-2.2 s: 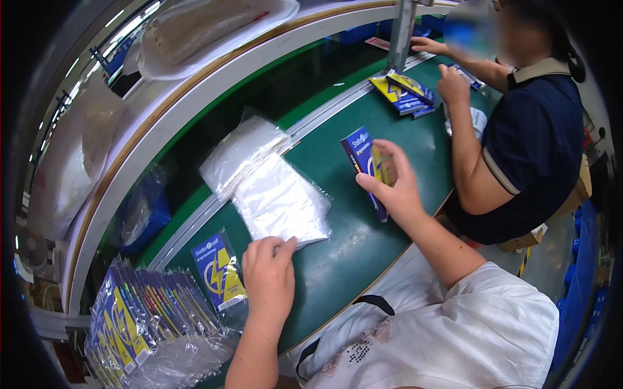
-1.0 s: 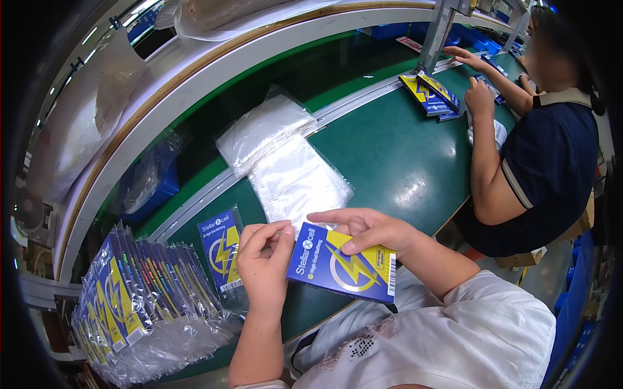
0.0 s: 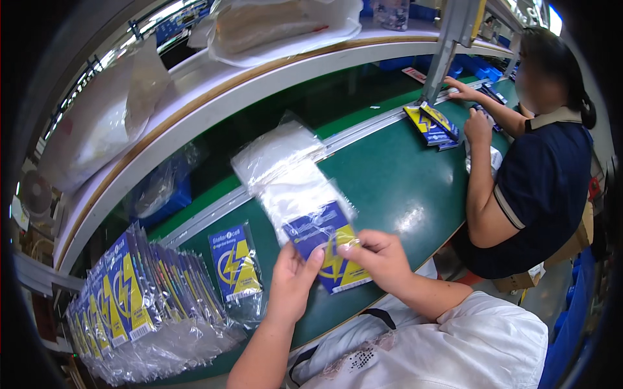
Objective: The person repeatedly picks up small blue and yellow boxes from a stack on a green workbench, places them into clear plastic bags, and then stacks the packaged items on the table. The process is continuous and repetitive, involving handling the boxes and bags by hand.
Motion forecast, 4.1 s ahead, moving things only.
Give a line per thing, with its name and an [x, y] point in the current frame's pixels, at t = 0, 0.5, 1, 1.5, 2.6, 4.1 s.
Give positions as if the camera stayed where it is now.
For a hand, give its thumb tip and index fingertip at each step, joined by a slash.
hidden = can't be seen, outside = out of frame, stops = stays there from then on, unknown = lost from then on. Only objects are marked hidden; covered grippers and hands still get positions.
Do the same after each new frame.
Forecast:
blue and yellow box: [329, 247] [350, 196] [300, 264] [237, 249] [224, 249] [230, 274]
blue and yellow box: [440, 121] [440, 121] [440, 121] [440, 121] [446, 120] [403, 176]
clear plastic bag: [313, 216] [352, 210] [301, 276] [243, 262] [233, 268] [234, 283]
left hand: [320, 253]/[314, 233] [339, 278]/[349, 259] [299, 291]/[279, 247] [261, 257]/[235, 229] [233, 245]/[223, 225] [308, 260]/[307, 248]
right hand: [340, 250]/[341, 252] [383, 239]/[372, 227] [334, 316]/[318, 309] [363, 245]/[356, 240] [396, 127]/[416, 101] [421, 197]/[425, 156]

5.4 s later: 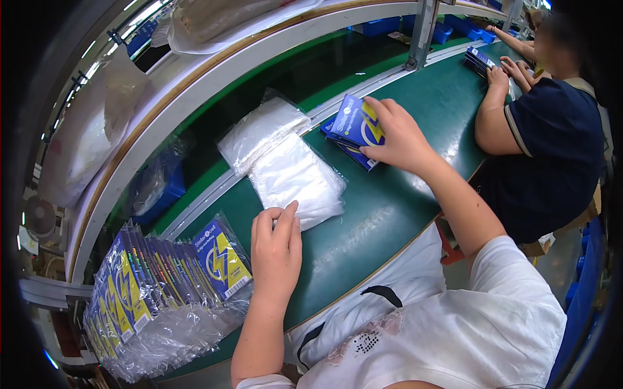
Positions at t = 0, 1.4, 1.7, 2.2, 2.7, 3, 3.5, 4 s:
blue and yellow box: [360, 124] [319, 259] [305, 238] [350, 237] [226, 252] [231, 258] stops
blue and yellow box: [346, 139] [346, 139] [346, 139] [346, 139] [346, 139] [355, 135] [390, 189] [348, 243]
clear plastic bag: [295, 185] [301, 230] [297, 230] [338, 248] [229, 260] [228, 267] stops
left hand: [295, 222]/[294, 207] [307, 249]/[303, 231] [310, 255]/[309, 232] [297, 260]/[321, 245] [250, 270]/[217, 249] [301, 242]/[307, 226] [301, 221]/[300, 210] [291, 229]/[290, 216]
right hand: [364, 148]/[369, 98] [329, 254]/[338, 253] [345, 281]/[324, 205] [324, 327]/[295, 318] [349, 183]/[345, 155] [359, 163]/[363, 120] [387, 166]/[370, 162] [347, 224]/[326, 210]

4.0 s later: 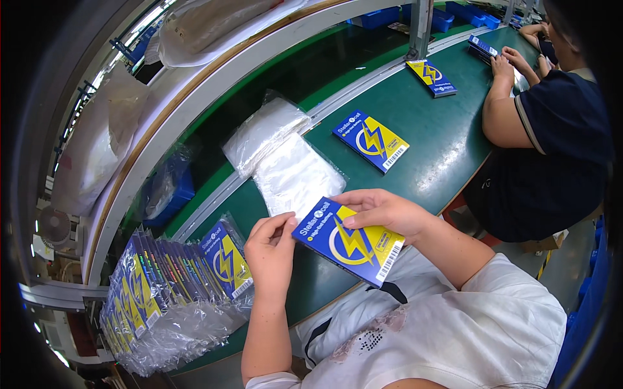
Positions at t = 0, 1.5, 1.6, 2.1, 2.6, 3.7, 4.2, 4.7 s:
blue and yellow box: [349, 240] [236, 251] [222, 256] stops
blue and yellow box: [372, 140] [372, 140] [372, 140] [368, 137] [385, 163] [317, 224] [312, 168] [263, 227]
clear plastic bag: [297, 183] [241, 260] [226, 263] stops
clear plastic bag: hidden hidden hidden [300, 184] [299, 184] [300, 197] [317, 180] [265, 238]
left hand: [294, 227]/[293, 214] [249, 278]/[215, 251] [243, 275]/[215, 253] [311, 253]/[311, 231] [301, 222]/[302, 213] [292, 231]/[284, 215] [333, 254]/[346, 229] [262, 267]/[237, 228]
right hand: [346, 222]/[328, 207] [325, 306]/[301, 289] [329, 287]/[311, 272] [362, 161]/[375, 124] [390, 155]/[369, 152] [333, 222]/[342, 218] [350, 225]/[340, 180] [323, 236]/[305, 202]

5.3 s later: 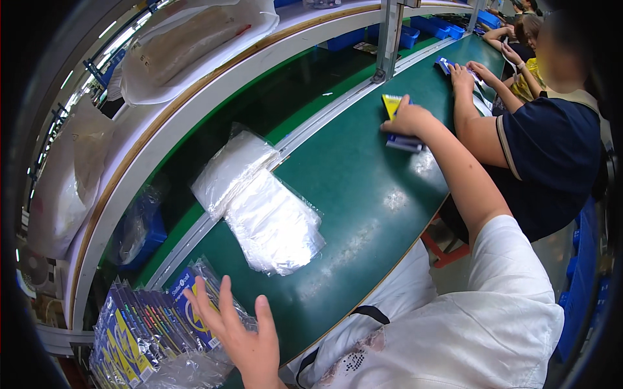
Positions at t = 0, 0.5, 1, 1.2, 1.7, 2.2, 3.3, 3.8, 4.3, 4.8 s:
blue and yellow box: [400, 119] [376, 160] [377, 177] [371, 198] [361, 235] [323, 283] [281, 239] [298, 288] [195, 304] [196, 307]
blue and yellow box: [404, 142] [395, 178] [363, 197] [363, 197] [363, 197] [363, 197] [363, 197] [363, 197] [363, 197] [364, 213]
clear plastic bag: hidden hidden hidden [274, 223] [274, 226] [270, 222] [274, 235] [296, 299] [203, 313] [204, 316]
left hand: [255, 302]/[225, 282] [291, 291]/[274, 273] [295, 277]/[284, 262] [284, 275]/[285, 262] [274, 264]/[271, 252] [273, 269]/[270, 259] [296, 292]/[306, 269] [274, 323]/[259, 285] [220, 309]/[196, 291] [282, 264]/[282, 253]
right hand: [383, 128]/[408, 102] [401, 142]/[396, 133] [375, 205]/[376, 149] [385, 219]/[372, 167] [353, 217]/[336, 211] [321, 266]/[297, 246] [316, 279]/[302, 226] [316, 375]/[284, 368] [339, 236]/[335, 211] [354, 222]/[363, 182]

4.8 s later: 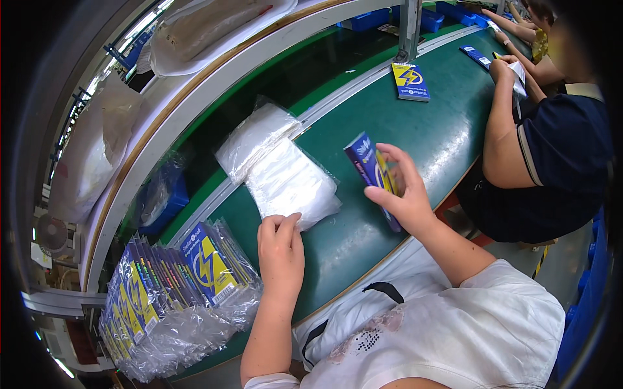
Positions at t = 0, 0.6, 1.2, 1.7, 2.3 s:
blue and yellow box: [377, 180] [338, 247] [321, 236] [326, 170] [205, 259]
clear plastic bag: [290, 187] [289, 186] [298, 205] [329, 182] [207, 263]
left hand: [296, 228]/[297, 217] [291, 232]/[290, 223] [297, 240]/[292, 223] [330, 267]/[338, 246] [232, 276]/[191, 256]
right hand: [367, 190]/[379, 153] [334, 227]/[318, 210] [331, 229]/[334, 233] [343, 240]/[335, 190] [320, 212]/[311, 186]

